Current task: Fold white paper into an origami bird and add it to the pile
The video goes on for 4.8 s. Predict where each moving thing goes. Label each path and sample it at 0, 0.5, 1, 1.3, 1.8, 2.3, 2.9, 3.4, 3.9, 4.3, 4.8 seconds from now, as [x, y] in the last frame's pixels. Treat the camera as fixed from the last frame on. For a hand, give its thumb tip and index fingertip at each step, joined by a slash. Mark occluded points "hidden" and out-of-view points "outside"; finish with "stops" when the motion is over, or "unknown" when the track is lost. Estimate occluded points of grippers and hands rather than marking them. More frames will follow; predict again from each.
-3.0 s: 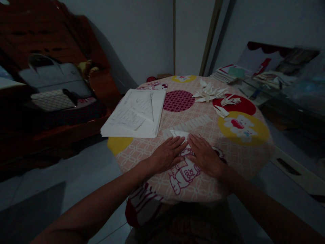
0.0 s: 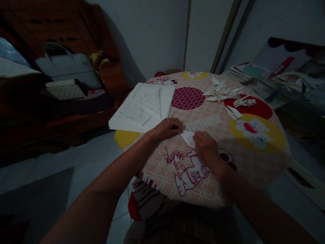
partly folded white origami paper: [188, 138] [191, 138] [191, 138] [191, 138] [191, 138] [191, 137] [192, 138] [192, 138] [195, 140] stops
left hand: [181, 132]/[182, 133] [181, 132]/[181, 133] [182, 131]/[182, 133] [183, 130]/[181, 133] [182, 130]/[180, 132] [176, 126]/[179, 126] [183, 152]/[188, 140] [184, 154]/[188, 141] [183, 153]/[189, 141] [183, 152]/[188, 141] [191, 147]/[191, 146]
right hand: [196, 140]/[193, 142] [199, 142]/[197, 144] [198, 142]/[198, 147] [198, 142]/[198, 147] [198, 144]/[194, 140] [198, 146]/[189, 143] [201, 150]/[191, 144] [201, 155]/[192, 147] [211, 163]/[201, 155] [214, 148]/[205, 144] [199, 133]/[198, 134]

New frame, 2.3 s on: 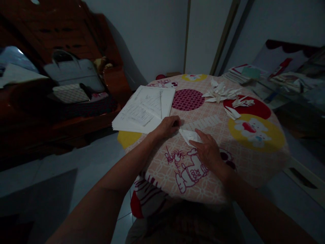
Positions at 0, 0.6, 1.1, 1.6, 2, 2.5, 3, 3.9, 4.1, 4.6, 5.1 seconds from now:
partly folded white origami paper: [190, 137] [191, 137] [192, 138] [195, 140] [196, 140] [196, 140] [200, 143] [206, 150] [203, 152] stops
left hand: [176, 127]/[179, 126] [183, 151]/[187, 140] [184, 153]/[188, 141] [183, 153]/[188, 141] [183, 151]/[188, 141] [191, 147]/[191, 146] unknown
right hand: [197, 146]/[189, 143] [201, 150]/[191, 144] [201, 154]/[192, 146] [210, 162]/[201, 154] [213, 147]/[205, 143] [198, 133]/[198, 134] [202, 144]/[207, 145] [215, 151]/[209, 144] [213, 153]/[207, 149] [212, 151]/[212, 153] [211, 150]/[211, 152]

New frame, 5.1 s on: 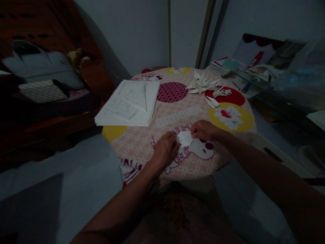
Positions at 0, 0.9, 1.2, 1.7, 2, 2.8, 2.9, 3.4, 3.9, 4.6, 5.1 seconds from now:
partly folded white origami paper: [184, 138] [185, 138] [185, 137] [185, 138] [184, 138] [185, 137] [185, 137] [187, 136] [192, 135] [189, 136] [189, 135]
left hand: [178, 144]/[176, 146] [183, 149]/[188, 147] [183, 149]/[190, 146] [183, 150]/[189, 146] [183, 151]/[189, 147] [184, 150]/[190, 146] [184, 150]/[190, 146] [185, 151]/[192, 146] [188, 139]/[189, 135] [193, 136]/[186, 138] [194, 137]/[188, 139]
right hand: [194, 136]/[194, 138] [195, 134]/[191, 136] [195, 134]/[191, 136] [194, 137]/[188, 136] [193, 136]/[187, 137] [195, 136]/[189, 136] [195, 136]/[189, 136] [196, 130]/[192, 129] [201, 143]/[196, 142] [189, 143]/[189, 146] [188, 143]/[188, 146]

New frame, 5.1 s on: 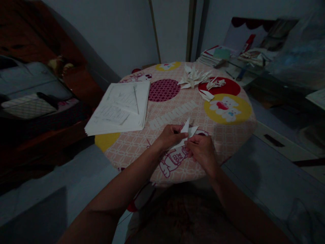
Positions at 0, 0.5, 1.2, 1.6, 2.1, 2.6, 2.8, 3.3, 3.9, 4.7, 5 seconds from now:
left hand: [190, 136]/[185, 138] [189, 134]/[184, 138] [190, 135]/[183, 139] [190, 134]/[182, 139] [189, 133]/[183, 138] [189, 134]/[185, 135] [190, 136]/[187, 133] [183, 141]/[185, 139] [183, 145]/[190, 141] [179, 145]/[190, 142] [179, 146]/[191, 142]
right hand: [185, 142]/[186, 145] [186, 140]/[186, 144] [188, 141]/[185, 143] [188, 142]/[184, 143] [189, 141]/[186, 138] [188, 141]/[188, 138] [198, 135]/[196, 131] [195, 131]/[191, 130] [194, 130]/[194, 132] [195, 132]/[193, 132] [197, 131]/[195, 131]

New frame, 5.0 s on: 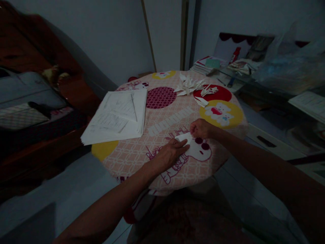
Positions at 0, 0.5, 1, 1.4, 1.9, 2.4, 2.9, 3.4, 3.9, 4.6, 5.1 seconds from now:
partly folded white origami paper: [184, 138] [183, 138] [182, 142] [181, 143] [172, 128] [175, 128] [174, 128] stops
left hand: [178, 151]/[189, 147] [180, 153]/[190, 148] [176, 143]/[179, 141] [182, 137]/[178, 136] [172, 120]/[168, 124] [169, 125]/[173, 123] [168, 134]/[174, 132] [173, 135]/[174, 134] [172, 134]/[173, 134] [170, 132]/[171, 134] [167, 132]/[168, 134]
right hand: [195, 135]/[193, 136] [189, 137]/[187, 137] [193, 134]/[190, 134] [190, 131]/[190, 127] [181, 121]/[185, 124] [183, 125]/[183, 126] [181, 130]/[177, 133] [178, 131]/[179, 134] stops

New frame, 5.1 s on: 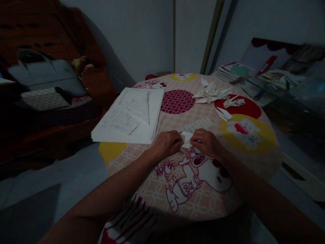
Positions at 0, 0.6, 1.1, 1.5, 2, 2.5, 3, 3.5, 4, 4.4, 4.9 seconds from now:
left hand: [181, 142]/[181, 144] [181, 141]/[180, 142] [183, 142]/[179, 142] [183, 142]/[178, 143] [181, 142]/[181, 141] [183, 147]/[187, 146] [183, 147]/[187, 146] [183, 149]/[185, 148] [173, 151]/[175, 151] [173, 135]/[177, 130] [179, 133]/[177, 134]
right hand: [190, 142]/[191, 145] [190, 141]/[192, 144] [191, 141]/[192, 144] [190, 141]/[192, 144] [191, 141]/[191, 143] [195, 141]/[193, 141] [198, 140]/[195, 140] [191, 141]/[188, 142] [192, 142]/[188, 142] [191, 141]/[188, 142] [190, 139]/[188, 142]

